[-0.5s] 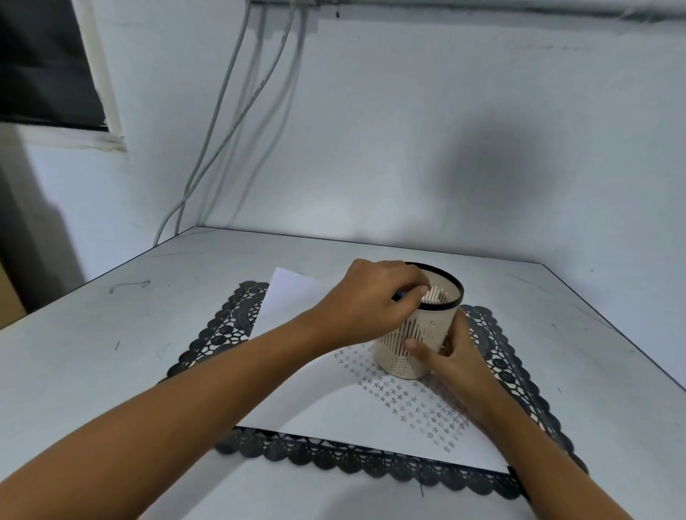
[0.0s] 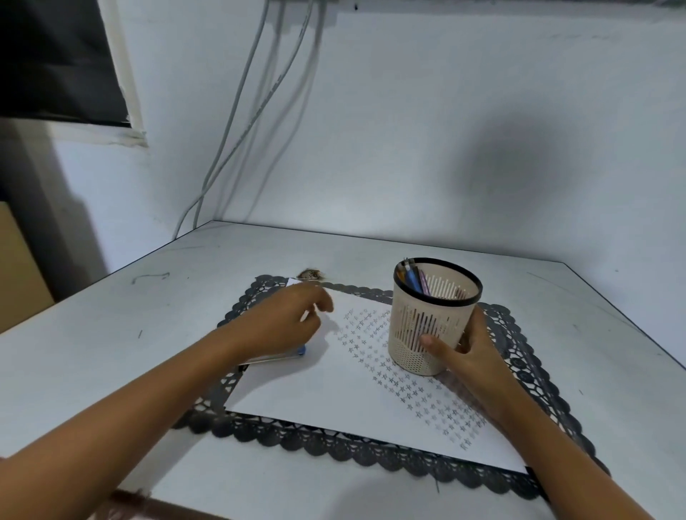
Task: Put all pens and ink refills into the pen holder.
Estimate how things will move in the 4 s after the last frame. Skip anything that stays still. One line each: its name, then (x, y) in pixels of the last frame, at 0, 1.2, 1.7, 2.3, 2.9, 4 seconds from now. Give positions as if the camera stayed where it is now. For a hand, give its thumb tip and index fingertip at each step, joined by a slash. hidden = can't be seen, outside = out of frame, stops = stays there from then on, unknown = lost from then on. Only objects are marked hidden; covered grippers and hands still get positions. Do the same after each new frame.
beige mesh pen holder with black rim: (431, 318) (430, 319) (431, 321) (434, 322) (428, 317) (376, 317)
refill case with blue cap: (279, 355) (297, 328) (437, 253) hidden hidden hidden
left hand: (317, 310)/(336, 306) (306, 335)/(308, 332) (450, 226)/(458, 215) (439, 288)/(445, 275) (325, 316)/(320, 295) (326, 319)/(319, 296)
right hand: (419, 344)/(439, 295) (420, 346)/(440, 292) (418, 343)/(442, 290) (419, 339)/(444, 289) (419, 349)/(435, 299) (362, 340)/(390, 292)

